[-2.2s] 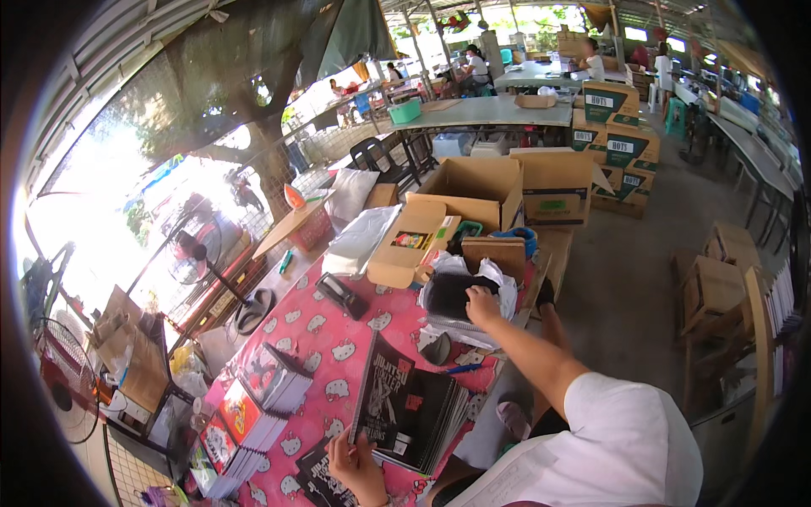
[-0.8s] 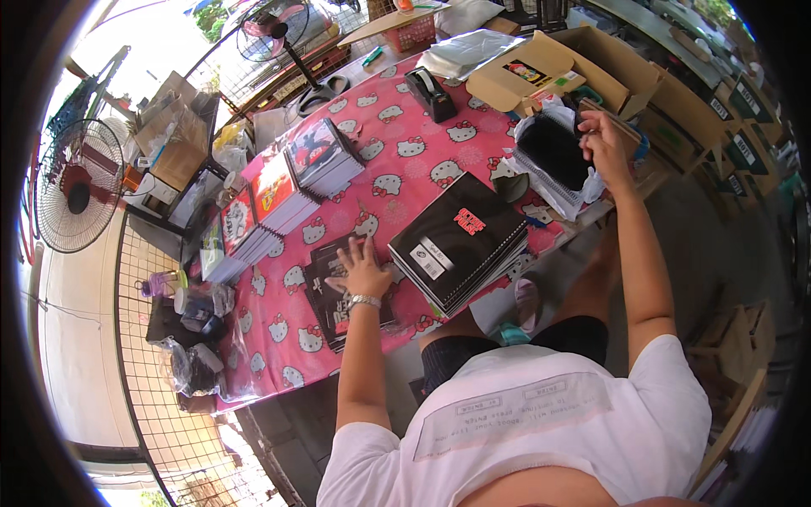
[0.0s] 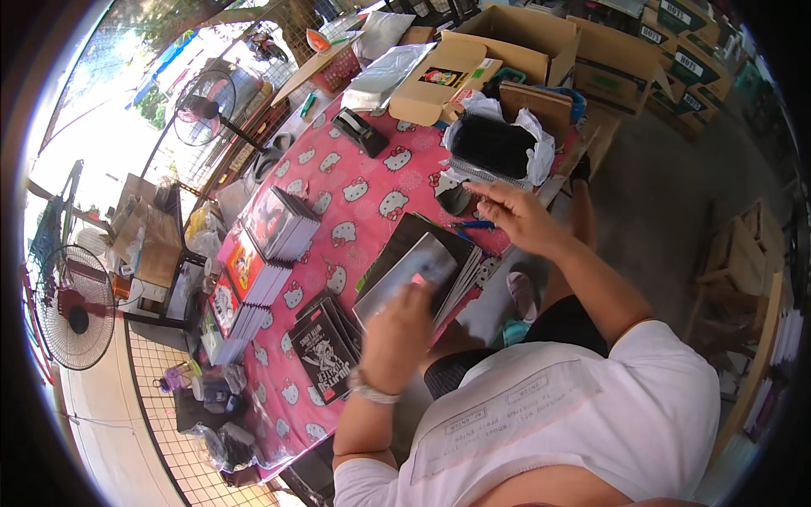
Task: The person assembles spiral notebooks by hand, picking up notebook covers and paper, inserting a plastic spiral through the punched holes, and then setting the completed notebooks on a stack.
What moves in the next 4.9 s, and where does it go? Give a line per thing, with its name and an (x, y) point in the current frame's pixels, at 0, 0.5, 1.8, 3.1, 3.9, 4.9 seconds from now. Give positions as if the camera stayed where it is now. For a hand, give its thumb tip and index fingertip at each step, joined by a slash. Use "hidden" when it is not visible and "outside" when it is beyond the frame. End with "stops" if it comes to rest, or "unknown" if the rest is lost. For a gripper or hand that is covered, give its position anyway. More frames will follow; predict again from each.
black Jiujitsu Fighter notebook: (405, 279) (406, 273) (398, 267) (383, 268) (383, 264) (376, 261)
black spiral coil: hidden (431, 227) (441, 250) (486, 215) (475, 231) (482, 220)
olive green rubber pad: (455, 199) (455, 199) (455, 199) (421, 227) (429, 221) (417, 227)
left hand: (426, 313)/(428, 287) (401, 263)/(385, 260) (401, 265)/(390, 261) (423, 266)/(389, 261) (417, 261)/(390, 255) (411, 257)/(382, 255)
right hand: (480, 207)/(467, 186) (434, 229)/(419, 220) (432, 259)/(417, 245) (425, 216)/(388, 219) (441, 222)/(409, 232) (422, 213)/(394, 221)

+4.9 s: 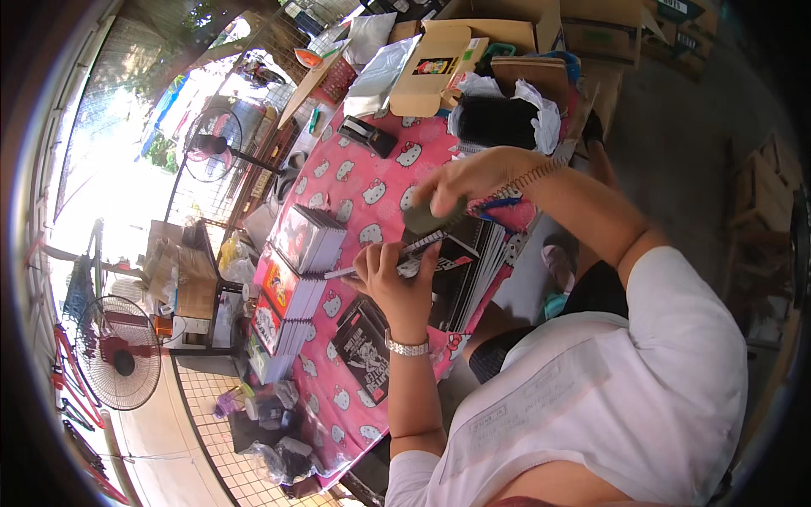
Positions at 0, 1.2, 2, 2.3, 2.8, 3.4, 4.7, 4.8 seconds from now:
black Jiujitsu Fighter notebook: (405, 256) (414, 253) (421, 248) (418, 251) (420, 245) (419, 271) (444, 265) (444, 261)
black spiral coil: (494, 198) (477, 214) (452, 220) (435, 218) (423, 214) (398, 262) (470, 247) (469, 244)
olive green rubber pad: (432, 215) (405, 231) (393, 238) (375, 221) (365, 205) hidden (405, 253) (399, 252)
left hand: (434, 246)/(405, 249) (406, 257)/(376, 253) (402, 259)/(377, 254) (379, 267)/(358, 264) (375, 268)/(361, 270) (381, 281)/(371, 281) (404, 284)/(383, 281) (403, 283)/(383, 281)
right hand: (433, 201)/(410, 214) (417, 234)/(399, 233) (403, 238)/(391, 239) (381, 232)/(373, 237) (382, 217)/(374, 210) (417, 255)/(407, 233) (381, 257)/(380, 266) (382, 261)/(387, 264)

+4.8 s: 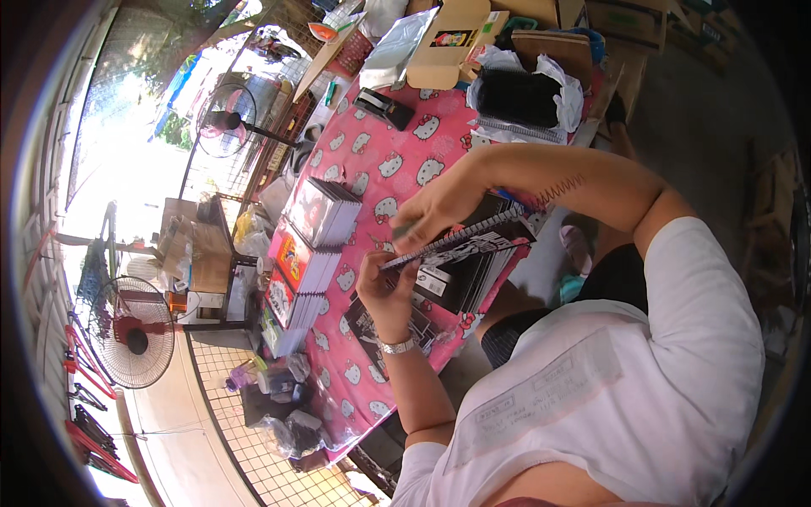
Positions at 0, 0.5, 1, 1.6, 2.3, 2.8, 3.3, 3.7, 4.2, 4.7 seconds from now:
black Jiujitsu Fighter notebook: (459, 241) (447, 246) (441, 244) (423, 214) (408, 229) (423, 225) (416, 224) (415, 221) (425, 215) (421, 213)
black spiral coil: (484, 224) (462, 225) (449, 226) (392, 191) (382, 224) (382, 245) (387, 224) (383, 216) (397, 198) (390, 200)
olive green rubber pad: (411, 231) (398, 230) (379, 231) hidden hidden hidden hidden hidden hidden hidden
left hand: (415, 262)/(395, 259) (409, 261)/(386, 253) (397, 260)/(372, 256) (386, 246)/(384, 247) (387, 249)/(386, 251) (393, 250)/(368, 255) (386, 247)/(381, 246) (385, 250)/(389, 253) (382, 250)/(380, 250) (394, 248)/(379, 248)
right hand: (392, 241)/(399, 242) (376, 244)/(378, 236) (364, 226)/(366, 222) (382, 211)/(379, 203) (398, 233)/(388, 234) (406, 236)/(401, 232) (405, 230)/(389, 227) (399, 237)/(391, 232) (387, 232)/(374, 225) (382, 240)/(390, 232)

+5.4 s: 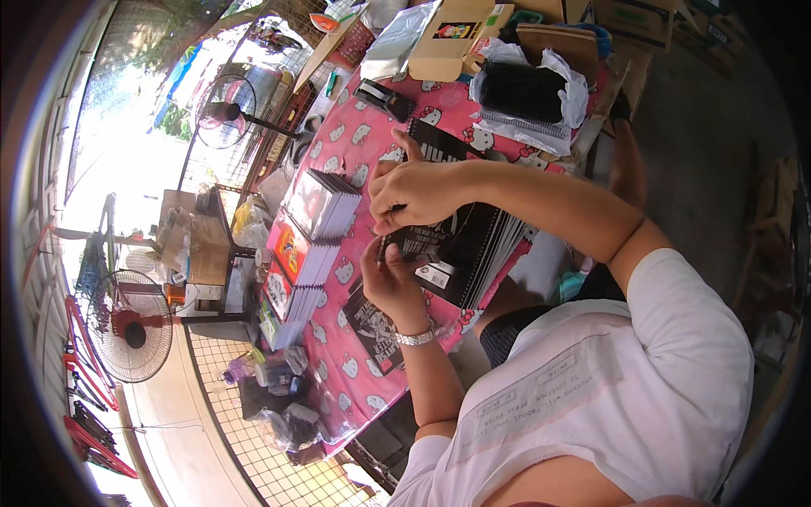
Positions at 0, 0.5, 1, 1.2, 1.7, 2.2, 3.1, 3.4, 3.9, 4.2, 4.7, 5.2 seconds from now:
black Jiujitsu Fighter notebook: (431, 205) (420, 198) (350, 247) (361, 305) (380, 314) stops
black Jiujitsu Fighter notebook: (461, 256) (461, 256) (461, 256) (461, 256) (461, 256) (447, 234) (424, 246) (423, 242) (412, 249) (432, 246) stops
black spiral coil: (397, 190) (389, 193) (307, 259) (333, 320) (367, 330) stops
black spiral coil: hidden hidden hidden hidden hidden (484, 80) (466, 225) (472, 222) (451, 238) (493, 217) (499, 219) (508, 220)
olive green rubber pad: hidden (496, 162) (496, 162) (496, 162) (496, 162) (496, 162) (496, 162) (496, 162) (496, 162) (496, 162) (454, 135) (454, 205)
left hand: (381, 247)/(386, 242) (400, 244)/(387, 235) (337, 314)/(328, 308) (358, 357)/(355, 357) (431, 271)/(419, 259) (438, 275)/(440, 251) (437, 240)/(421, 233) (434, 237)/(419, 231) (444, 240)/(429, 222) (443, 248)/(434, 234) (446, 249)/(414, 249) (451, 242)/(418, 239)
right hand: (389, 236)/(390, 226) (404, 251)/(407, 246) (408, 183)/(409, 176) (508, 85)/(507, 75) (520, 101)/(519, 100) (484, 85)/(467, 78) (464, 219)/(440, 218) (467, 231)/(444, 224) (462, 240)/(438, 217) (446, 168)/(437, 164) (458, 155)/(454, 142) (459, 203)/(438, 202)

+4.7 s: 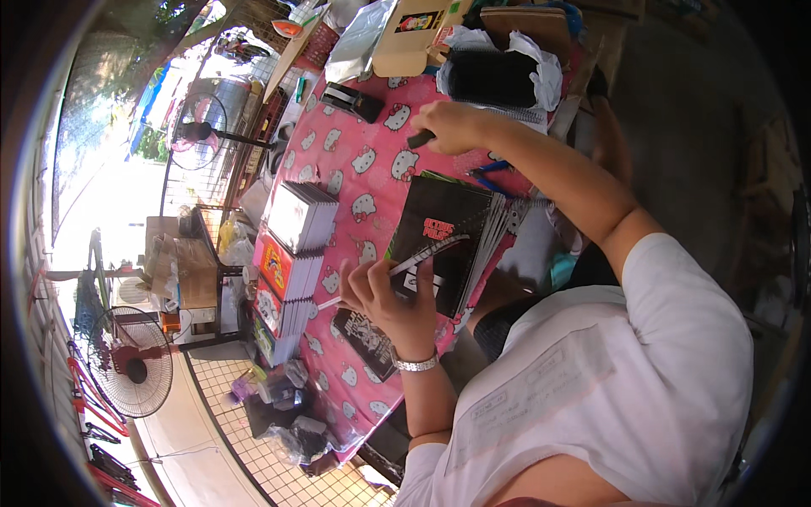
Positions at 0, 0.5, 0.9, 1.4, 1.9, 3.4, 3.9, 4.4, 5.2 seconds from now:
black Jiujitsu Fighter notebook: (405, 264) (402, 263) (398, 265) (399, 263) (398, 258) (402, 253) (399, 257) (423, 245) (432, 239)
black spiral coil: (475, 224) (480, 233) (508, 235) (458, 208) (455, 232) (382, 249) (376, 254) (434, 221) (467, 212)
olive green rubber pad: (421, 138) (418, 227) (406, 235) (395, 239) (373, 224) hidden hidden (466, 160) (373, 163)
left hand: (423, 261)/(390, 266) (427, 254)/(392, 255) (420, 258)/(389, 257) (418, 253)/(380, 252) (397, 263)/(358, 260) (382, 259)/(357, 265) (382, 258)/(357, 265) (380, 265)/(355, 264) (388, 263)/(359, 264)
right hand: (428, 157)/(423, 144) (424, 223)/(404, 220) (416, 231)/(390, 250) (403, 249)/(381, 257) (393, 244)/(376, 242) (404, 247)/(400, 224) (389, 257)/(394, 235) (432, 163)/(430, 159) (395, 170)/(392, 159)

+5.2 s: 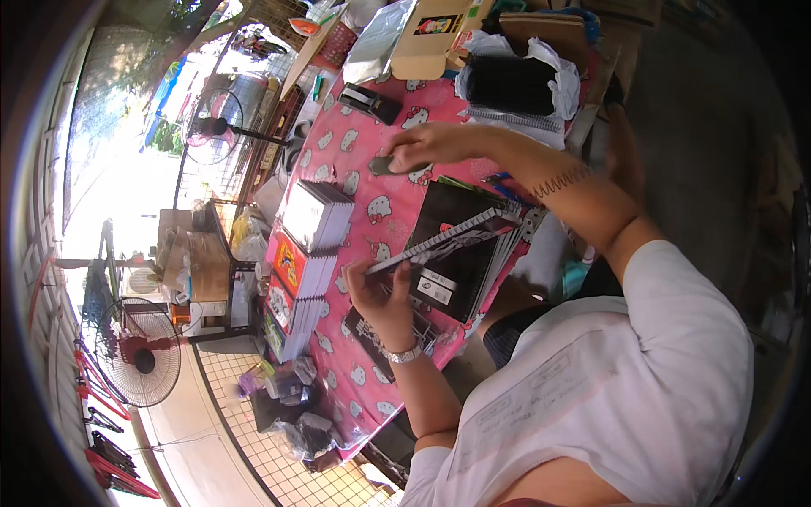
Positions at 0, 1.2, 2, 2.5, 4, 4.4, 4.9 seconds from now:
black Jiujitsu Fighter notebook: (446, 242) (435, 256) (362, 236) (375, 227) (371, 336) stops
black notebook with red logo: (456, 264) (456, 264) (456, 264) (456, 264) (448, 252) (417, 253) (407, 251)
black spiral coil: (482, 217) (449, 219) (355, 209) (364, 200) (364, 356) stops
black spiral coil: hidden hidden hidden hidden hidden (473, 138) (446, 214)
olive green rubber pad: (390, 165) (367, 253) (462, 170) (462, 170) (462, 170) (462, 170) hidden
blue-handled pliers: (503, 185) hidden (518, 185) (417, 291) (512, 181) (512, 181) hidden
left hand: (402, 265)/(374, 264) (386, 262)/(354, 258) (360, 258)/(356, 258) (358, 261)/(354, 261) (485, 261)/(477, 240) (411, 280)/(410, 257) (415, 240)/(397, 240)
right hand: (412, 172)/(409, 162) (365, 242)/(360, 245) (524, 202)/(511, 171) (435, 302)/(395, 255) (503, 123)/(503, 121) (474, 138)/(462, 133) (446, 216)/(425, 210)

